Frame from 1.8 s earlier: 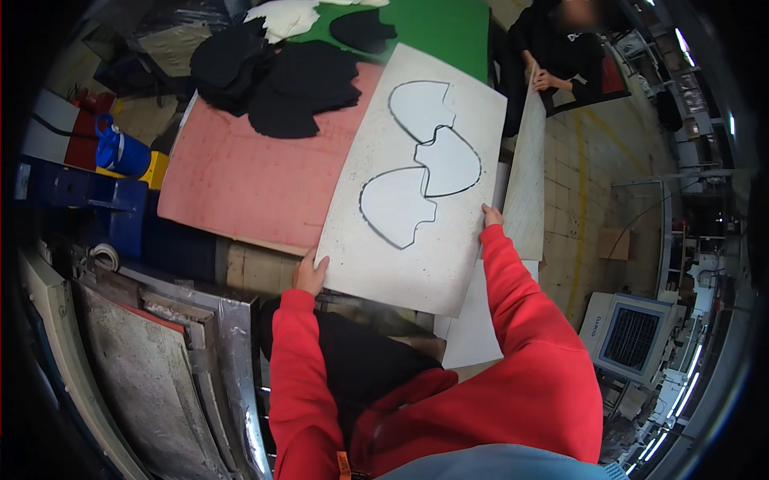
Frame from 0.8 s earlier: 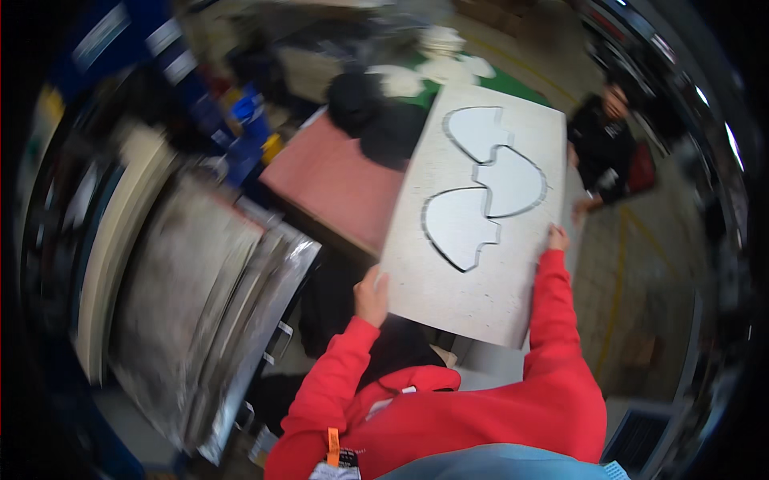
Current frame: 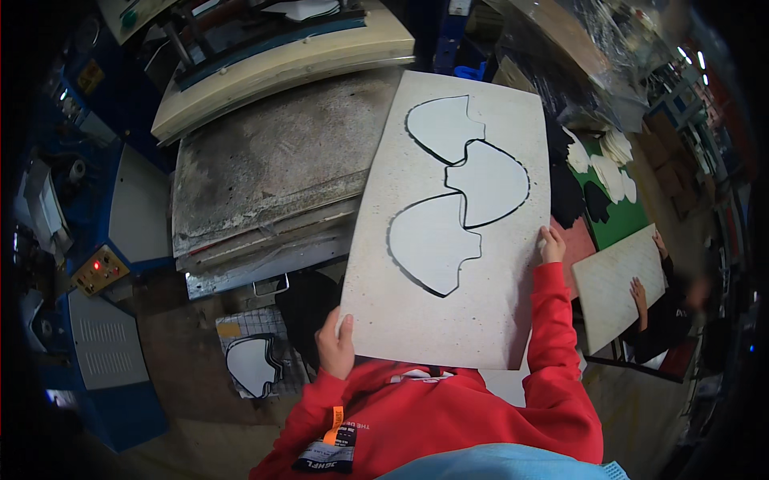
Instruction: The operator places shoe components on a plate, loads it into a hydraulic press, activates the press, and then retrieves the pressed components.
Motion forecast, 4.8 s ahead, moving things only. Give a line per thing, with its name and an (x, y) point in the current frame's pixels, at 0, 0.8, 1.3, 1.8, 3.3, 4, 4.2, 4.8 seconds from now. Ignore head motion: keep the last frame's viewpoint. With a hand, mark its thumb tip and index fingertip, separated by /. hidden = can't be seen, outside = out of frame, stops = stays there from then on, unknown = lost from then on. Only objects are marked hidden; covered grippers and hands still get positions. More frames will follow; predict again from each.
large white rectangular plate: (449, 223) (349, 210) (316, 206) (314, 194) (313, 177) stops
white shoe upper with black edge: (430, 242) (296, 210) (253, 190) (251, 172) (255, 156) stops
white shoe upper with black edge: (490, 184) (370, 176) (325, 189) (316, 184) (309, 169) stops
white shoe upper with black edge: (443, 127) (357, 126) (343, 130) (351, 131) (348, 122) stops
left hand: (348, 316)/(345, 306) (269, 306)/(258, 304) (246, 331)/(248, 328) (221, 282)/(202, 283) (250, 239)/(233, 228) (289, 213)/(279, 203) (288, 208)/(275, 198) (270, 177)/(240, 175)
right hand: (545, 228)/(544, 224) (425, 226)/(421, 225) (330, 254)/(332, 262) (467, 184)/(467, 183) (420, 169)/(422, 160) (377, 183)/(379, 170) (362, 176)/(366, 160) (357, 171)/(359, 158)

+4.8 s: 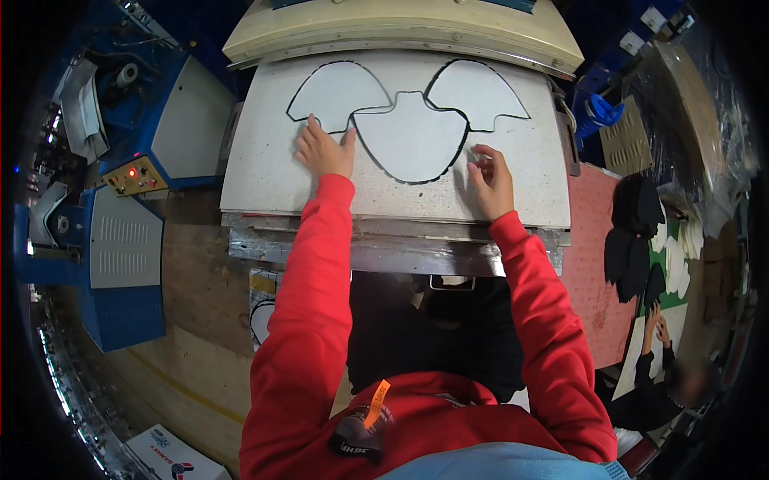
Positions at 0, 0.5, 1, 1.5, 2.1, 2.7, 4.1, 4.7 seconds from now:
white shoe upper with black edge: (336, 92) (327, 88) (317, 86) stops
white shoe upper with black edge: (410, 139) (410, 139) (413, 135) (394, 134) (382, 129) (382, 129) (393, 134) (407, 142)
white shoe upper with black edge: (475, 94) (475, 94) (475, 94) (475, 94) (492, 98) (495, 96) stops
left hand: (352, 131)/(312, 118) (327, 124)/(299, 110) (384, 134)/(373, 108) (421, 166)/(417, 147) (460, 114)/(454, 76) (461, 111)/(458, 80) (327, 275)/(319, 268) (354, 271)/(340, 270)
right hand: (468, 170)/(476, 153) (468, 171)/(475, 151) (465, 170)/(475, 147) (491, 153)/(495, 141) (527, 115)/(540, 107) (498, 111)/(502, 100) (447, 286)/(448, 275) (439, 286)/(444, 272)

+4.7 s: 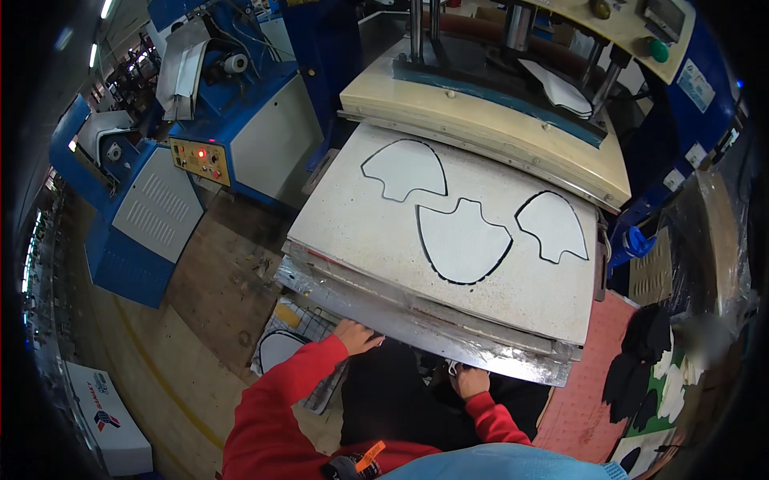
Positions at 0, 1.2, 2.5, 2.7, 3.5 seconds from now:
large white rectangular plate: (447, 234) (459, 199) hidden hidden hidden
white shoe upper with black edge: (464, 242) (456, 196) hidden hidden hidden
metal sliding press tray with handles: (423, 318) (452, 270) (398, 216) (441, 225) (457, 230)
left hand: (382, 339)/(368, 334) (391, 323)/(386, 295) (387, 273)/(390, 238) (385, 268)/(387, 234) (431, 383)/(426, 380)
right hand: (450, 374)/(459, 364) (602, 312)/(621, 289) unknown

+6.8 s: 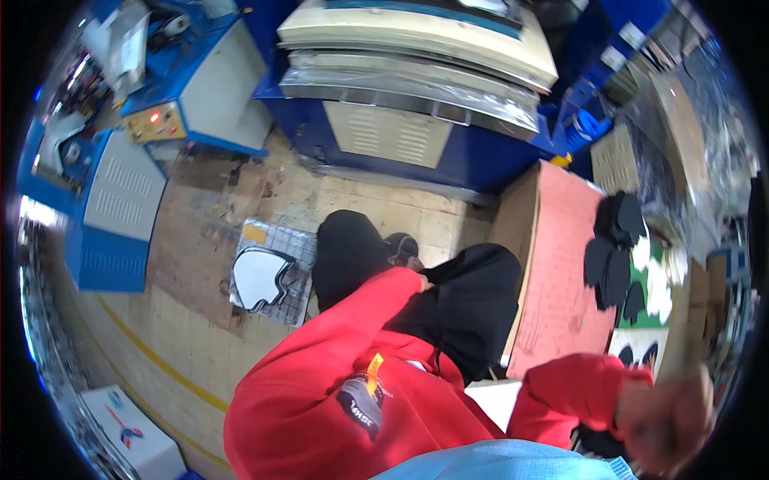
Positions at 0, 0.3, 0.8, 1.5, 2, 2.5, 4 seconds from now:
large white rectangular plate: hidden hidden hidden hidden hidden (413, 73) (422, 88)
white shoe upper with black edge: hidden hidden hidden hidden hidden (411, 53) (415, 69)
metal sliding press tray with handles: (408, 90) (408, 90) (408, 90) (413, 84) (421, 88) (414, 116) (399, 168)
left hand: (435, 289)/(422, 287) (415, 287)/(417, 285) (404, 220)/(404, 207) (430, 139)/(433, 116) (437, 148)/(440, 129) (445, 173)/(447, 157) (439, 101)/(426, 103)
right hand: (680, 442)/(679, 445) (510, 255)/(512, 245) (481, 266)/(486, 266) (484, 262)/(488, 271) (486, 266)/(490, 257) (491, 272)/(494, 270) (456, 219)/(465, 213)

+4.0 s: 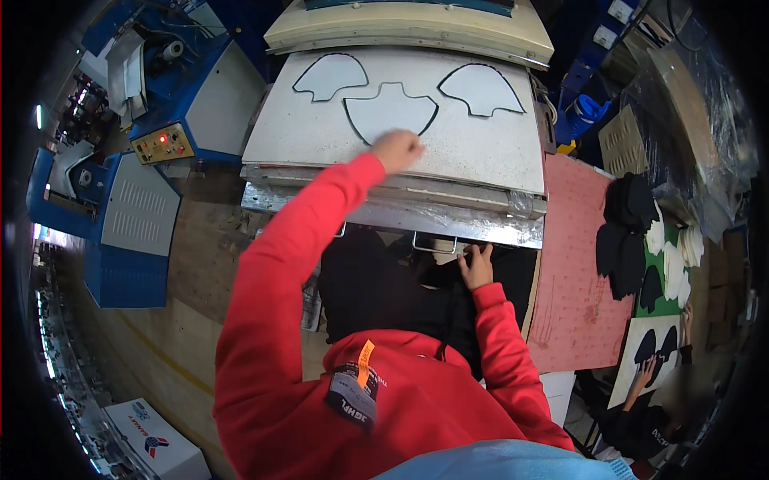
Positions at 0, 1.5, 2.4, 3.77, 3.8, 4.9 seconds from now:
white shoe upper with black edge: (329, 76) (393, 116) (507, 51) (435, 170) (435, 177) (445, 267)
left hand: (423, 149)/(410, 152) (399, 100)/(387, 78) (492, 88)/(485, 85) (395, 181)/(398, 176) (397, 194)/(400, 189) (432, 267)/(438, 269)
right hand: (460, 258)/(468, 250) (451, 259)/(456, 261) (446, 259)/(451, 260) (437, 260)/(444, 258) (437, 260)/(445, 258) (490, 259)/(469, 263)

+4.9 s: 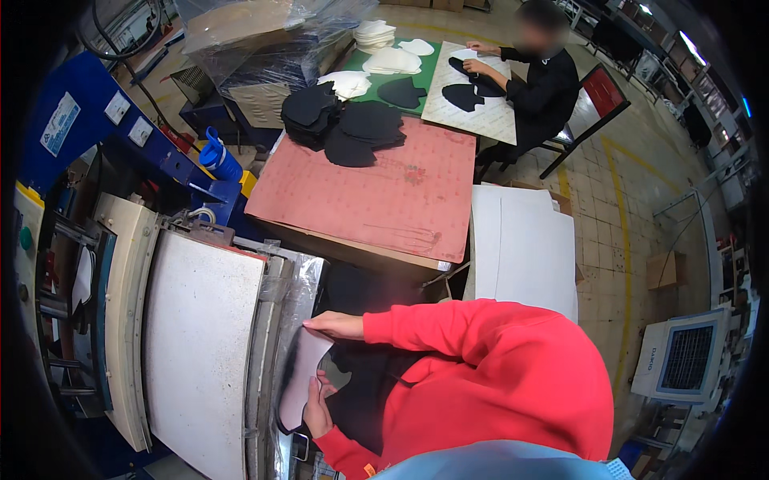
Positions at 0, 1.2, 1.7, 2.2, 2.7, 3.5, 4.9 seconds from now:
large white rectangular plate: (201, 354) (201, 354) (201, 354) (201, 354) (201, 354) (205, 354) (241, 336)
white shoe upper with black edge: (303, 376) (291, 463) (361, 479) (364, 470) outside stops
left hand: (310, 380)/(317, 372) (311, 459)/(316, 452) (368, 476)/(367, 470) (383, 463)/(389, 460) (335, 474)/(337, 479) outside (345, 382)/(348, 390)
right hand: (308, 324)/(312, 343) (307, 385)/(303, 383) (329, 347)/(335, 347) (337, 343)/(343, 338) (338, 341)/(344, 337) (327, 360)/(330, 354) (264, 311)/(257, 305)

